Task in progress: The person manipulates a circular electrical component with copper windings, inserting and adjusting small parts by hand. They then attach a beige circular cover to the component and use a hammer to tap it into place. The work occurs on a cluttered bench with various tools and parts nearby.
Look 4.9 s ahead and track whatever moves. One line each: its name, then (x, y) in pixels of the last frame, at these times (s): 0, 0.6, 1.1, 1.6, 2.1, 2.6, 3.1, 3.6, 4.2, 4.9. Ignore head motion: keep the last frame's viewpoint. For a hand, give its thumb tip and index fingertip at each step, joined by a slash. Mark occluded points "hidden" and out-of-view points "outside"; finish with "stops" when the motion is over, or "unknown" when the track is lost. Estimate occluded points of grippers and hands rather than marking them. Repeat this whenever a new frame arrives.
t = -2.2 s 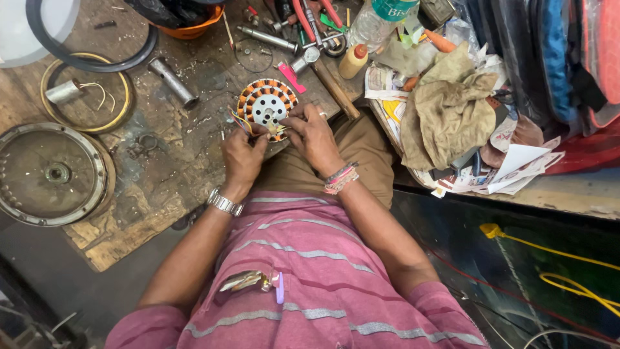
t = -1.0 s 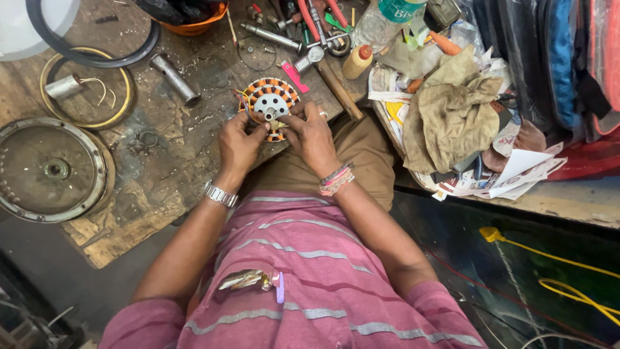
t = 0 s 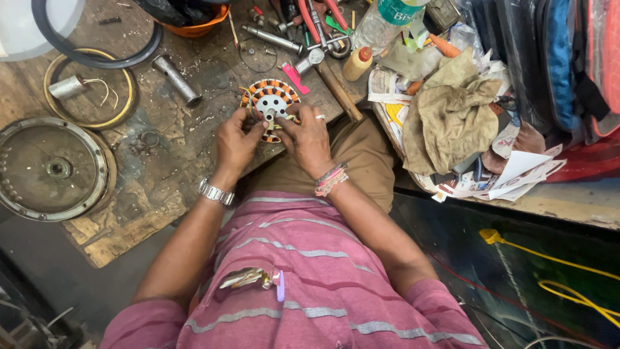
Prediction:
left hand: (265, 122)/(260, 119) (272, 122)/(267, 119) (267, 124)/(265, 122) (269, 126)/(265, 124) (270, 126)/(268, 125) (253, 128)/(236, 110) (258, 125)/(245, 106) (259, 125)/(248, 103) (270, 119)/(262, 119) (266, 115)/(258, 117)

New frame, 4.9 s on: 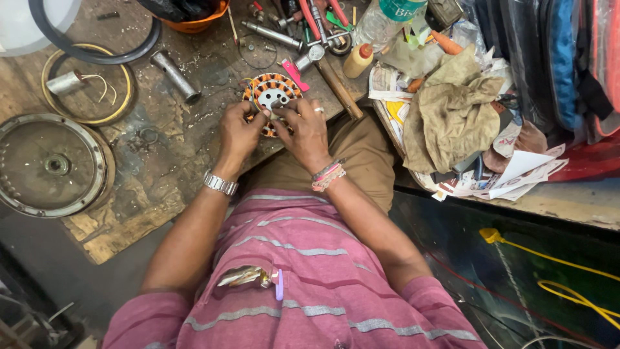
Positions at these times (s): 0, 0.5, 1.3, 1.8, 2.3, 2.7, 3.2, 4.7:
left hand: (265, 112)/(257, 114) (266, 109)/(264, 117) (266, 118)/(264, 114) (264, 122)/(260, 114) (267, 117)/(262, 113) (265, 113)/(249, 97) (266, 119)/(263, 111) (262, 107)/(263, 95)
right hand: (276, 123)/(278, 111) (276, 122)/(278, 113) (276, 122)/(276, 114) (278, 123)/(277, 114) (277, 124)/(274, 116) (293, 120)/(290, 108) (286, 121)/(283, 113) (297, 113)/(301, 101)

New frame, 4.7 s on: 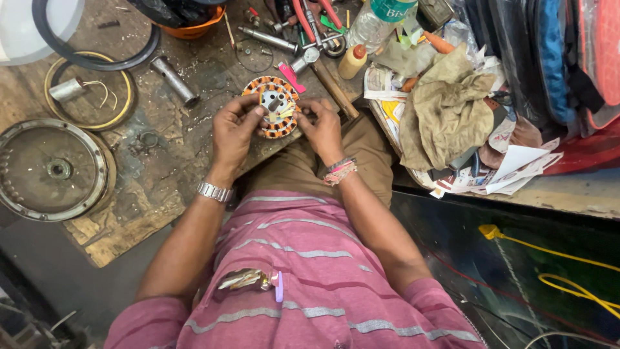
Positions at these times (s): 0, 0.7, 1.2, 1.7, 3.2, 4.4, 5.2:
left hand: (260, 109)/(260, 98) (284, 131)/(286, 124) (280, 131)/(281, 124) (284, 138)/(282, 131) (276, 139)/(277, 130) (274, 150)/(275, 141) (232, 107)/(229, 101)
right hand: (295, 115)/(299, 103) (298, 124)/(295, 122) (305, 131)/(305, 106) (298, 140)/(297, 132) (290, 140)/(290, 133) (282, 147)/(285, 147) (309, 135)/(301, 147)

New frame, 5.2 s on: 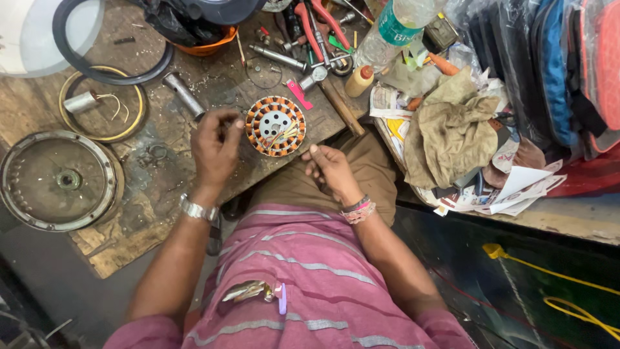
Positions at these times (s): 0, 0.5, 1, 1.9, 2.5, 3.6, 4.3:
left hand: (240, 120)/(237, 114) (274, 136)/(282, 120) (282, 112)/(277, 99) (263, 149)/(263, 143) (267, 146)/(264, 129) (279, 148)/(239, 97) (280, 149)/(238, 99)
right hand: (313, 148)/(305, 159) (289, 156)/(289, 147) (291, 120)/(290, 119) (274, 157)/(275, 147) (275, 156)/(275, 147) (289, 126)/(289, 118) (279, 123)/(280, 117)

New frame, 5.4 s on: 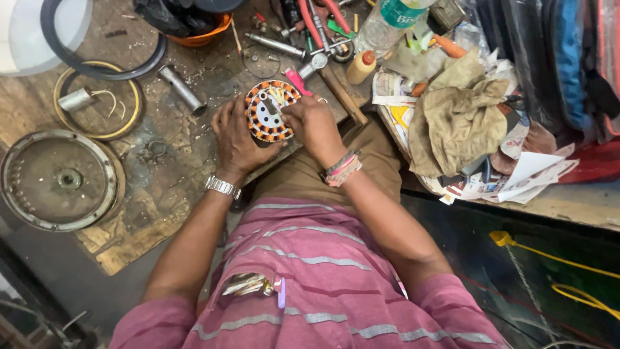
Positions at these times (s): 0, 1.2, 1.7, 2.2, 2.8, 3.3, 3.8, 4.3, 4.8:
left hand: (282, 143)/(242, 94) (283, 145)/(244, 94) (283, 146)/(244, 95) (284, 143)/(244, 95) (283, 146)/(250, 103) (279, 135)/(270, 127) (284, 134)/(276, 130) (289, 136)/(275, 124) (282, 133)/(269, 124)
right hand: (284, 117)/(283, 109) (286, 123)/(286, 121) (288, 120)/(291, 116) (281, 121)/(286, 113) (304, 129)/(297, 117) (298, 132)/(290, 123) (292, 129)/(295, 123) (295, 129)/(295, 119) (297, 118)/(299, 106)

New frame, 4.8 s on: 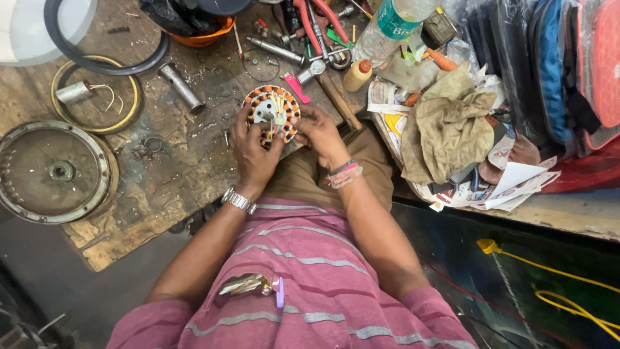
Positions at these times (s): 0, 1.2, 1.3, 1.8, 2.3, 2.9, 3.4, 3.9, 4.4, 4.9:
round motor stator with copper windings: (270, 114) (272, 114) (271, 113) (269, 113) (270, 110) (266, 100) (266, 101) (265, 109) stops
left hand: (280, 135)/(267, 125) (275, 123)/(268, 123) (279, 127)/(270, 126) (279, 126)/(266, 118) (283, 123)/(267, 115) (261, 106)/(255, 109) (266, 109)/(258, 114) (275, 127)/(259, 119) (278, 130)/(261, 125) (281, 130)/(262, 125)
right hand: (294, 121)/(296, 110) (294, 123)/(290, 113) (292, 121)/(289, 112) (291, 122)/(288, 113) (291, 121)/(288, 111) (276, 116)/(271, 107) (279, 114)/(279, 105) (290, 128)/(285, 115) (290, 134)/(286, 121) (289, 133)/(287, 121)

